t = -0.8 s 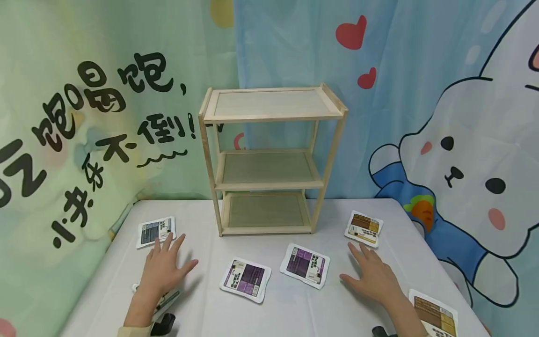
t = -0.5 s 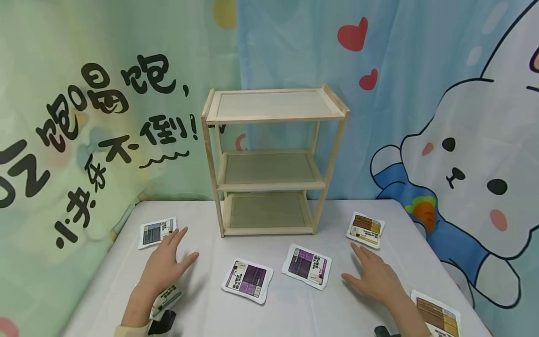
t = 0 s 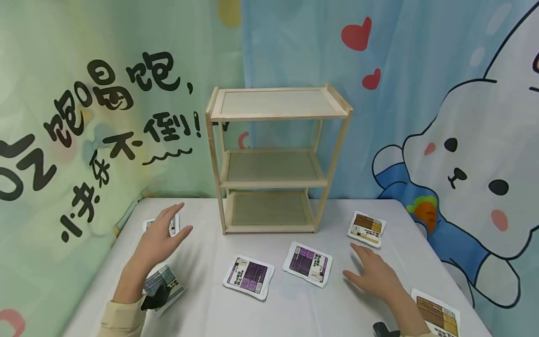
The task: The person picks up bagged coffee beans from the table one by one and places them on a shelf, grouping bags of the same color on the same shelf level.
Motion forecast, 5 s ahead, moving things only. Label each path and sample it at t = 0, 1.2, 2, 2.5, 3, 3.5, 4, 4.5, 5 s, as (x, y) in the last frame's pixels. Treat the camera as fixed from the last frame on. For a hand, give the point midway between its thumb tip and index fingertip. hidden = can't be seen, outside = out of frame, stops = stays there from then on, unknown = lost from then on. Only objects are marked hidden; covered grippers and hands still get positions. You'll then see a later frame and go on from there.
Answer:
left hand: (212, 212) (218, 148) (230, 107) (237, 108) (238, 111) stops
right hand: (359, 253) (354, 250) (350, 248) (352, 250) (356, 251) (379, 234) (385, 221) (380, 220) (378, 210)

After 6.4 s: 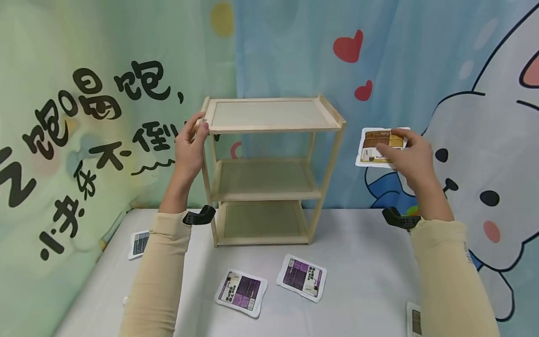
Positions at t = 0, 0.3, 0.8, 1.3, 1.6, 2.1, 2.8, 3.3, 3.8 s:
yellow and brown coffee bag: (382, 148) (389, 121) (368, 83) (311, 75) (280, 80) (246, 92) (239, 107) (236, 110) (237, 110)
right hand: (396, 137) (401, 111) (380, 76) (327, 69) (297, 74) (267, 85) (260, 97) (266, 98) (281, 94)

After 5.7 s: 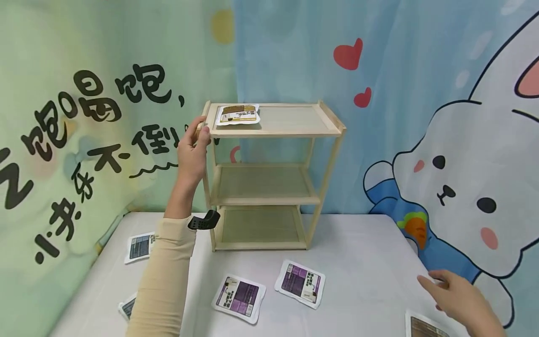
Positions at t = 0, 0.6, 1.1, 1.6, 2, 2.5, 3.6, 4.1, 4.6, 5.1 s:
yellow and brown coffee bag: (429, 328) (429, 328) (395, 312) (383, 306) (350, 277) (332, 255) (319, 121) (307, 100) (299, 101) (295, 108)

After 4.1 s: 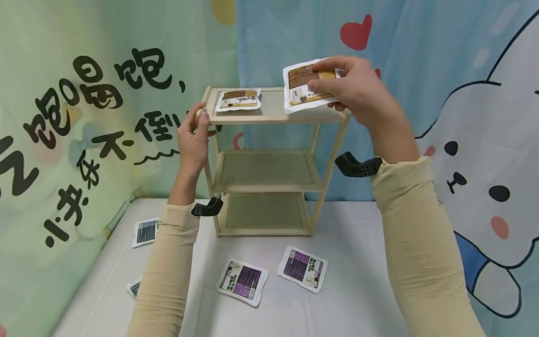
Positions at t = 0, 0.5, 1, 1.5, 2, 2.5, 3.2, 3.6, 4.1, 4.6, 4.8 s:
yellow and brown coffee bag: (311, 85) (302, 87) (299, 94) (299, 96) (301, 100) stops
right hand: (325, 83) (316, 86) (315, 91) (316, 90) (330, 87) (333, 90) (334, 157) (330, 198) (327, 233) (320, 251) (319, 255)

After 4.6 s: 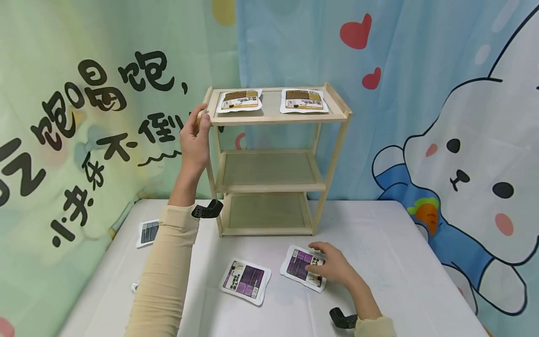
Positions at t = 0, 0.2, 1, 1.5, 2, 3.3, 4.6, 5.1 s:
purple coffee bag: (304, 268) (304, 268) (301, 270) (297, 249) (288, 234) (256, 175) (240, 164) (240, 166)
right hand: (322, 250) (322, 255) (318, 255) (314, 239) (308, 224) (276, 168) (263, 158) (263, 160)

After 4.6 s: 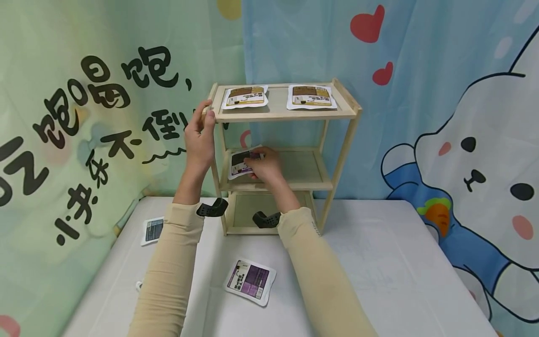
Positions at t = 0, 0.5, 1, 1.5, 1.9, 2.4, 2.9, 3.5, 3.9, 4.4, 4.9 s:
purple coffee bag: (250, 282) (250, 282) (250, 282) (250, 282) (250, 282) (250, 282) (250, 282) (246, 280) (244, 278) (256, 269) (265, 253)
right hand: (268, 156) (268, 158) (274, 162) (282, 178) (280, 211) (283, 247) (289, 267) (277, 258) (272, 266) (284, 247) (282, 237)

